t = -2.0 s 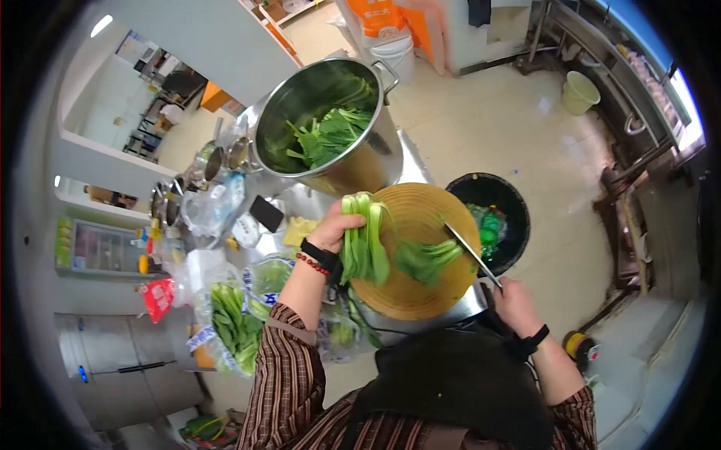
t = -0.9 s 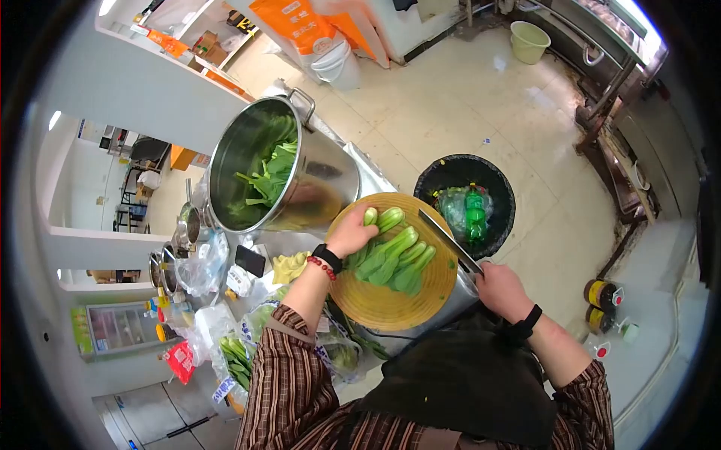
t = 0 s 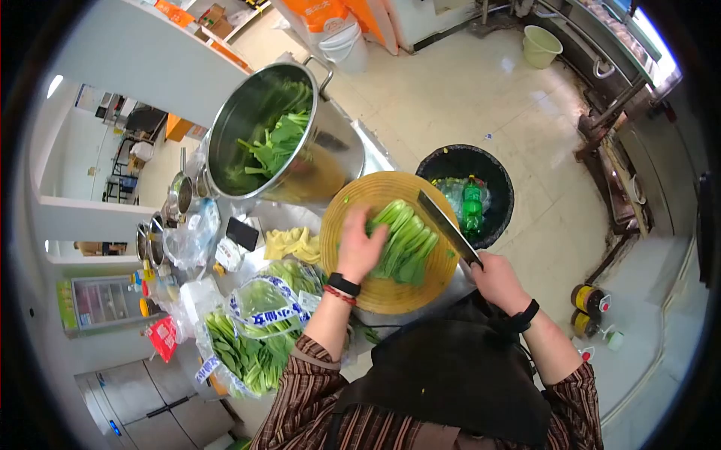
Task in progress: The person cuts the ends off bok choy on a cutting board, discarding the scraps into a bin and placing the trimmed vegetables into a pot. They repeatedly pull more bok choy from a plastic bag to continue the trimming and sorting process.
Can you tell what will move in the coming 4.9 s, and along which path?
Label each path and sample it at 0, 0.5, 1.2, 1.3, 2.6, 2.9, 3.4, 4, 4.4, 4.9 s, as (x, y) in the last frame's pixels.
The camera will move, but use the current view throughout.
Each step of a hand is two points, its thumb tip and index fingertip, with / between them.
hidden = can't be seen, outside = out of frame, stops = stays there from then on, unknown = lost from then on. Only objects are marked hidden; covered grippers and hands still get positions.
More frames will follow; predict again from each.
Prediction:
cleaver: (447, 227) (424, 222) (422, 224) (422, 217) (419, 236) (414, 231) (426, 201) (433, 197) stops
bunch of bok choy: (400, 242) (398, 236) (390, 237) (392, 237) (388, 246) (388, 247) (388, 243) (383, 235) (346, 268) (325, 291)
bok choy stem ends: hidden hidden hidden hidden (412, 223) (412, 223) (436, 204) hidden hidden hidden
left hand: (384, 229)/(371, 206) (421, 251)/(390, 209) (418, 251)/(404, 221) (418, 250)/(404, 222) (417, 250)/(400, 215) (418, 248)/(400, 214) (415, 249)/(395, 213) (393, 239)/(384, 214) (280, 294)/(314, 228) (244, 315)/(270, 243)
right hand: (474, 264)/(478, 267) (456, 258)/(461, 260) (453, 261)/(457, 260) (454, 258)/(459, 259) (452, 273)/(458, 273) (450, 266)/(454, 268) (446, 235)/(451, 242) (461, 234)/(465, 238) stops

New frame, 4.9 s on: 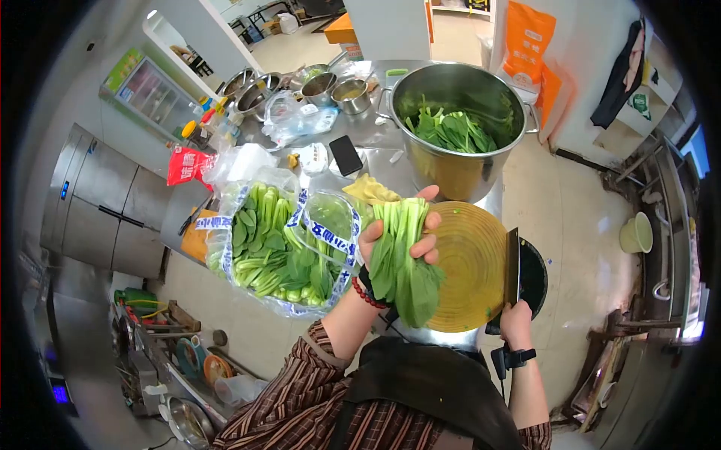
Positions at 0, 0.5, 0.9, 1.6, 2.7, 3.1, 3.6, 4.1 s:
cleaver: (513, 265) (511, 267) (514, 268) (517, 266) (506, 267) (504, 268) (499, 271) (498, 271)
bunch of bok choy: (402, 259) (377, 79) (451, 128) stops
bunch of bok choy: hidden hidden hidden hidden (321, 212) (316, 211) (314, 218) (310, 235)
left hand: (372, 221)/(436, 192) (398, 60)/(382, 32) (456, 84)/(438, 66) (320, 236)/(313, 221) (316, 203)/(307, 193) (315, 196)/(303, 192) (325, 210)/(316, 195) (305, 209)/(299, 193)

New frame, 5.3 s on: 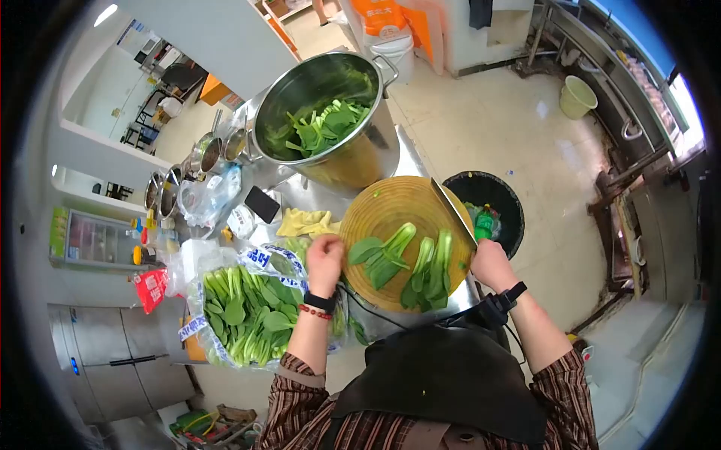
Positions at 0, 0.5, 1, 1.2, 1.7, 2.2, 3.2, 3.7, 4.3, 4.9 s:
cleaver: (453, 213) (454, 210) (463, 210) (508, 206) (483, 235) (468, 235) stops
bunch of bok choy: (410, 265) (410, 265) (410, 265) (410, 265) (397, 262) (402, 257) (403, 242) (400, 243) (407, 236) (411, 240)
left hand: (341, 243)/(340, 238) (383, 209)/(389, 198) (402, 223)/(400, 219) (455, 188)/(443, 175) (406, 247)/(409, 231) (420, 257)/(401, 245) (421, 261)/(418, 258) (422, 279)/(415, 279) (407, 246)/(411, 239) (401, 211)/(399, 206)
right hand: (479, 255)/(478, 254) (480, 254)/(479, 255) (481, 252)/(480, 251) (508, 250)/(505, 251) (504, 272)/(505, 275) (497, 269)/(497, 272) stops

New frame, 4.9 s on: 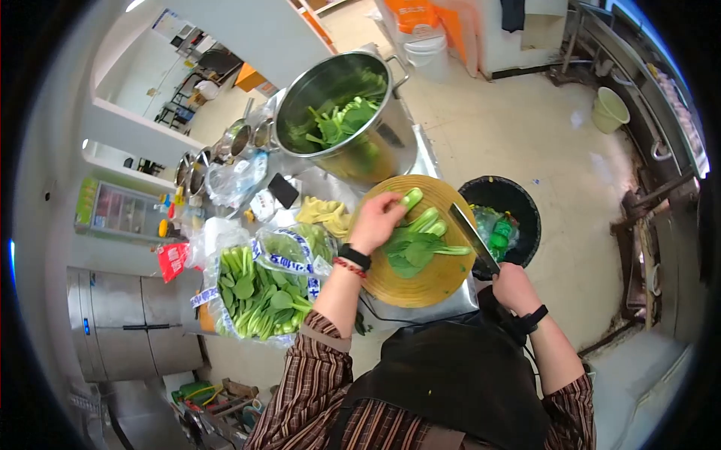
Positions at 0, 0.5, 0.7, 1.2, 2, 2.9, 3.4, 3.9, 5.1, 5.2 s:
cleaver: (473, 237) (473, 238) (473, 238) (473, 238) (460, 237) (466, 236) (461, 239) (461, 232) (439, 239) (440, 238)
bunch of bok choy: (413, 237) (404, 228) (404, 228) (415, 234) (411, 234) (428, 249) (423, 249) (419, 245) (410, 243) (409, 242)
left hand: (404, 208)/(404, 203) (453, 266)/(456, 257) (430, 256)/(437, 253) (408, 224)/(407, 214) (447, 257)/(440, 238) (426, 232)/(428, 220) (438, 255)/(432, 236) (443, 265)/(433, 232) (439, 256)/(442, 228) (440, 255)/(442, 227)
right hand: (496, 275)/(498, 278) (491, 278)/(496, 280) (491, 278)/(495, 280) (498, 281)/(496, 280) (483, 274)/(486, 278) (487, 277)/(487, 280) (472, 279)/(475, 286) (473, 273)/(480, 277) (466, 285)/(468, 288) (465, 285)/(467, 287)

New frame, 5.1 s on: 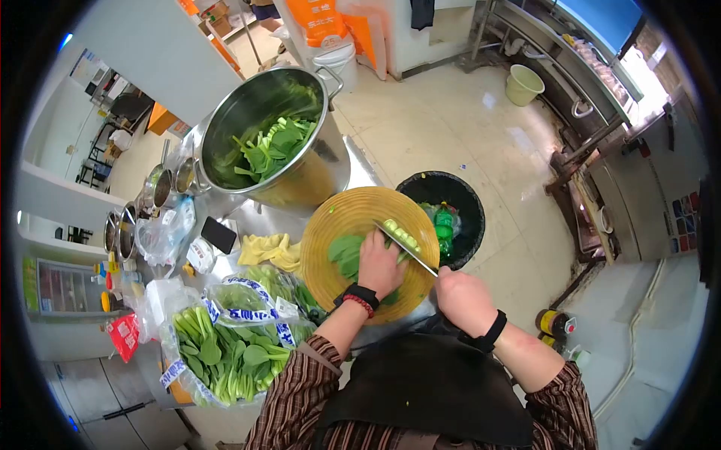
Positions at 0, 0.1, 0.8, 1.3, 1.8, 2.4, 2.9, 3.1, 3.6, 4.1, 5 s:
cleaver: (404, 247) (405, 246) (384, 227) (420, 213) (415, 223) (417, 221) (417, 221) (417, 224) (420, 220) stops
bunch of bok choy: (367, 259) (366, 258) (363, 260) (383, 268) (369, 265) (348, 273) (296, 241) (195, 161) (274, 146) stops
bok choy stem ends: (402, 235) (402, 235) (400, 229) (458, 202) hidden hidden hidden hidden hidden hidden hidden
left hand: (405, 263)/(401, 235) (405, 262)/(401, 234) (402, 257)/(397, 234) (379, 245)/(354, 222) (401, 274)/(384, 243) (310, 278)/(340, 242) (265, 243)/(265, 205) (177, 151)/(171, 136) (143, 186)/(147, 177) (284, 372)/(278, 369) (214, 372)/(214, 369)
right hand: (446, 283)/(448, 286) (445, 284)/(446, 286) (419, 259)/(420, 263) (444, 245)/(451, 255) (440, 254)/(445, 262) (439, 252)/(448, 257) (439, 252)/(448, 254) (440, 253)/(448, 256) (440, 253)/(449, 254) (444, 247)/(455, 249) (446, 249)/(455, 250)

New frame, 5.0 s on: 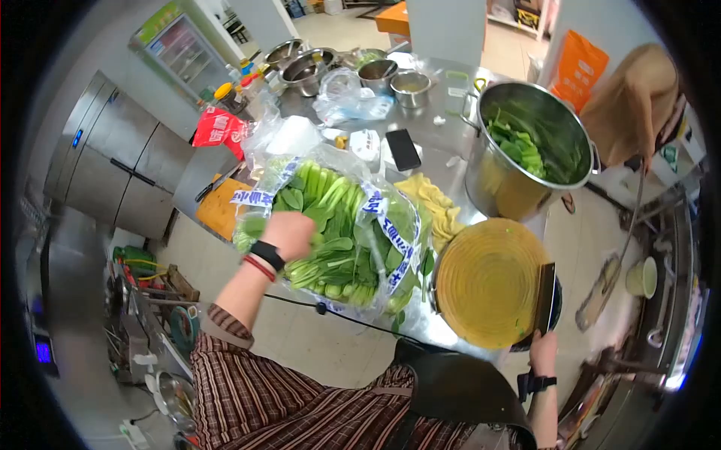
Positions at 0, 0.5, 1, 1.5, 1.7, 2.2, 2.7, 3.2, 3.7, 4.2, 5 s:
bunch of bok choy: hidden hidden (367, 218) (370, 219) (376, 217) (349, 216) (283, 223) (484, 283) (510, 288) (493, 261) (507, 264)
left hand: (304, 240)/(303, 237) (410, 243)/(403, 232) (397, 219)/(380, 187) (374, 186)/(370, 183) (390, 204)/(369, 182) (342, 203)/(333, 192) (268, 198)/(251, 166) (504, 273)/(517, 244) (513, 280)/(522, 251) (491, 266)/(498, 247) (500, 295)/(508, 284)

